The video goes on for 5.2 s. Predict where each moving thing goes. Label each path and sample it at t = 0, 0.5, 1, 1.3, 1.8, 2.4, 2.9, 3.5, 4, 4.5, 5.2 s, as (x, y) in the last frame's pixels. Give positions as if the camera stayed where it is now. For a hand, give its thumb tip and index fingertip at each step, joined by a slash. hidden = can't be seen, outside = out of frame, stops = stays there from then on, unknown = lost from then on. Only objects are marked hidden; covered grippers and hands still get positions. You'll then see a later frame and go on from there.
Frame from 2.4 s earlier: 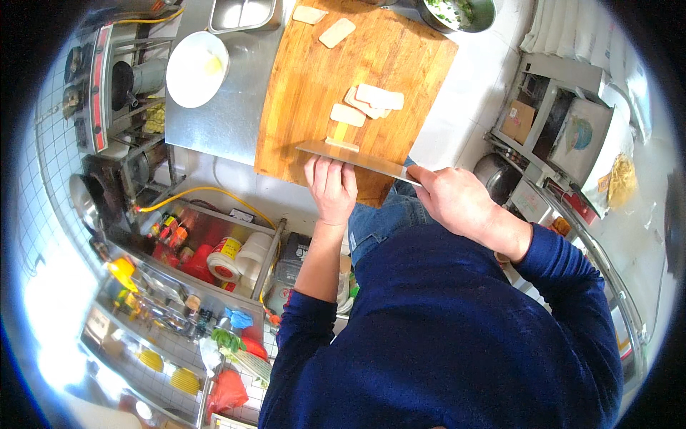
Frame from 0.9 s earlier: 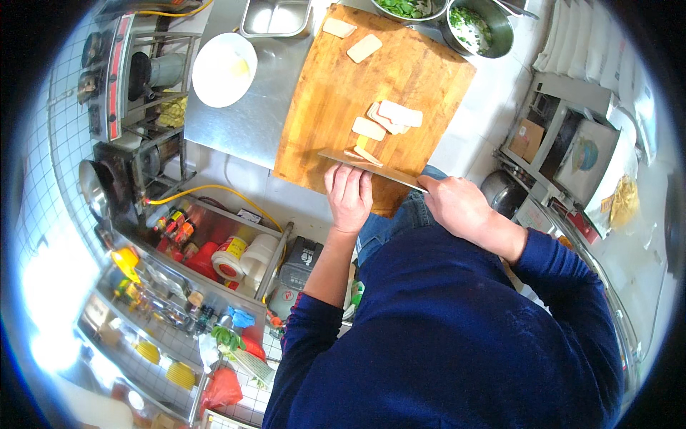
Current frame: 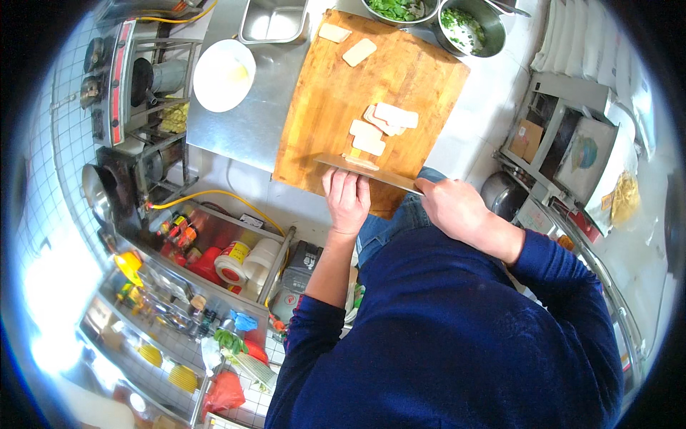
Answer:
right hand: (424, 198)/(427, 195) (428, 201)/(427, 195) (436, 207)/(432, 198) (439, 210)/(434, 200) (426, 200)/(428, 197) (429, 204)/(430, 198) (421, 199)/(424, 196) (430, 205)/(430, 200) (425, 203)/(425, 197) (418, 195)/(419, 191) (427, 205)/(428, 200)

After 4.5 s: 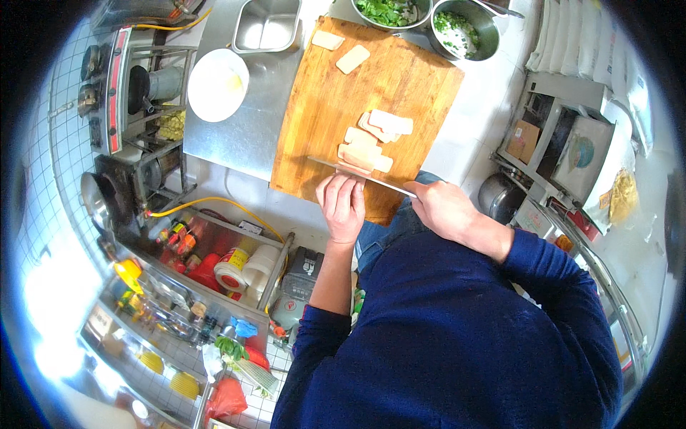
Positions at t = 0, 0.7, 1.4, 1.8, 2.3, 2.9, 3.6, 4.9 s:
steel cleaver: (362, 176) (367, 186) (371, 189) (365, 185) (356, 178) (370, 190) (354, 181) (387, 179)
block of pink luncheon meat: (349, 177) (349, 181) (348, 183) (347, 181) (348, 180) (347, 183) (346, 180) (348, 196)
stack of luncheon meat slices: (374, 136) (374, 136) (374, 136) (374, 136) (374, 136) (374, 136) (374, 136) (382, 123)
left hand: (358, 185)/(354, 181) (356, 187)/(351, 183) (354, 186)/(351, 182) (355, 186)/(350, 181) (357, 184)/(352, 180) (353, 187)/(349, 183) (356, 185)/(350, 181) (367, 119)/(365, 108)
right hand: (415, 201)/(415, 197) (423, 211)/(424, 206) (427, 216)/(427, 209) (421, 210)/(420, 204) (411, 201)/(414, 198) (427, 215)/(426, 209) (410, 202)/(412, 198) (433, 207)/(431, 190)

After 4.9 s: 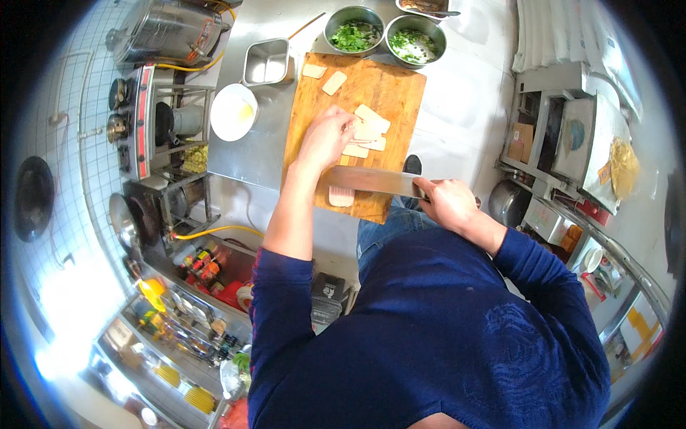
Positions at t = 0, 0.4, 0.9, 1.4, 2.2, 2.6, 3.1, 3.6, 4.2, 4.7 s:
steel cleaver: (377, 180) (385, 172) (361, 186) (378, 172) (382, 170) (360, 186) (357, 185) (352, 182) (362, 187) (361, 185)
block of pink luncheon meat: (341, 195) (341, 195) (343, 194) (332, 183) (343, 185) stops
left hand: (352, 130)/(351, 122) (327, 180)/(316, 170) (360, 196)/(343, 185) (342, 192)/(318, 176) (361, 187)/(331, 180) (359, 190)/(351, 181) stops
right hand: (421, 200)/(419, 186) (422, 201)/(415, 192) (398, 203)/(399, 193) (414, 200)/(411, 192) (417, 199)/(416, 189) (405, 202)/(409, 189) (402, 200)/(409, 193) (399, 195)/(403, 189) (411, 201)/(410, 189) (409, 197)/(407, 190)

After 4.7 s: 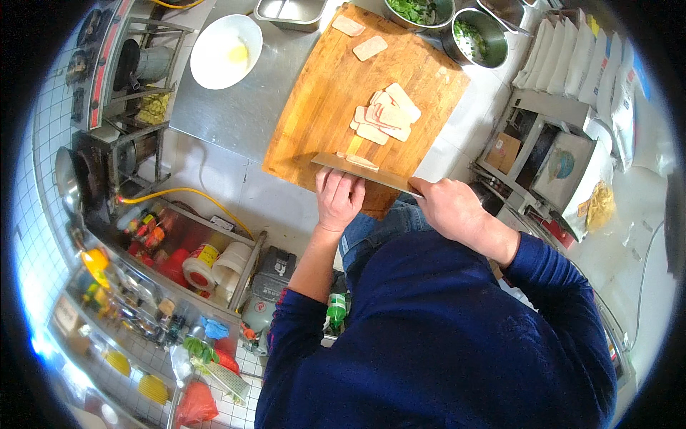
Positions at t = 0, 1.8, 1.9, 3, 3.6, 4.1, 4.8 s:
steel cleaver: (366, 173) (364, 164) (366, 165) (355, 171) (366, 179) (351, 171) (365, 178)
right hand: (420, 199)/(417, 190) (410, 191)/(406, 181) (413, 193)/(408, 182) (408, 192)/(408, 187) (423, 202)/(422, 198) (406, 191)/(406, 188) (423, 203)/(423, 200)

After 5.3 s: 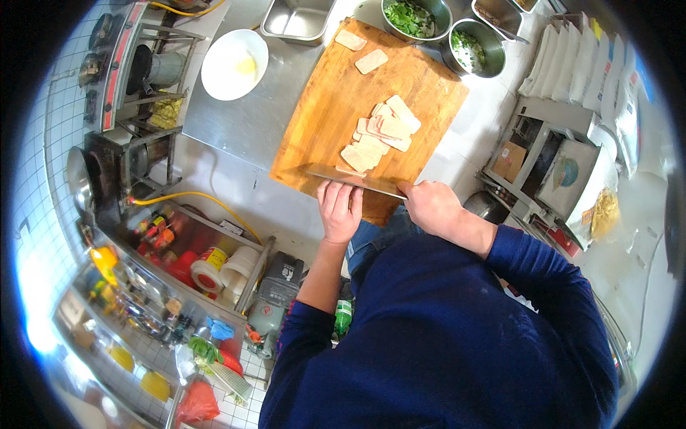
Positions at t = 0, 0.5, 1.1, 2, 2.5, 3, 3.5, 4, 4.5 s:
steel cleaver: (356, 180) (371, 189) (358, 183) (360, 186) (356, 179) (366, 189) (349, 183) (377, 140) (379, 184)
left hand: (358, 188)/(356, 181) (357, 190)/(353, 182) (358, 190)/(353, 185) (356, 191)/(352, 184) (359, 190)/(353, 184) (356, 192)/(351, 188) (358, 191)/(349, 187) (352, 189)/(343, 181) (373, 175)/(369, 160)
right hand: (409, 201)/(409, 198) (425, 213)/(425, 208) (411, 205)/(411, 201) (418, 210)/(419, 208) (404, 201)/(401, 194) (421, 214)/(421, 211) (404, 204)/(404, 201) (421, 173)/(425, 174) (431, 197)/(426, 172)

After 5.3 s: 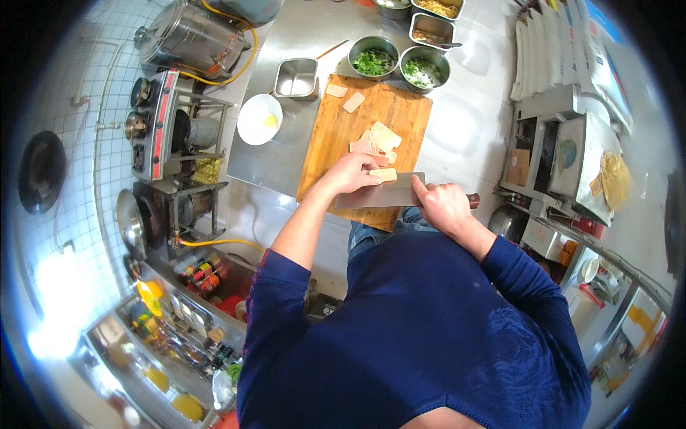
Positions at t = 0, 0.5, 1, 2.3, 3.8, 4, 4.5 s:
steel cleaver: (383, 192) (404, 200) (412, 208) (405, 197) stops
stack of luncheon meat slices: (374, 145) (375, 141) (375, 143) (305, 69) (298, 83) stops
left hand: (378, 184)/(373, 178) (374, 155)/(377, 123) (374, 159)/(371, 132) (314, 69)/(298, 61) (342, 118)/(341, 109) (338, 154)/(336, 142) (352, 154)/(350, 143)
right hand: (424, 202)/(417, 180) (428, 237)/(433, 225) (411, 253)/(417, 248) (421, 254)/(428, 241) (414, 253)/(423, 241) stops

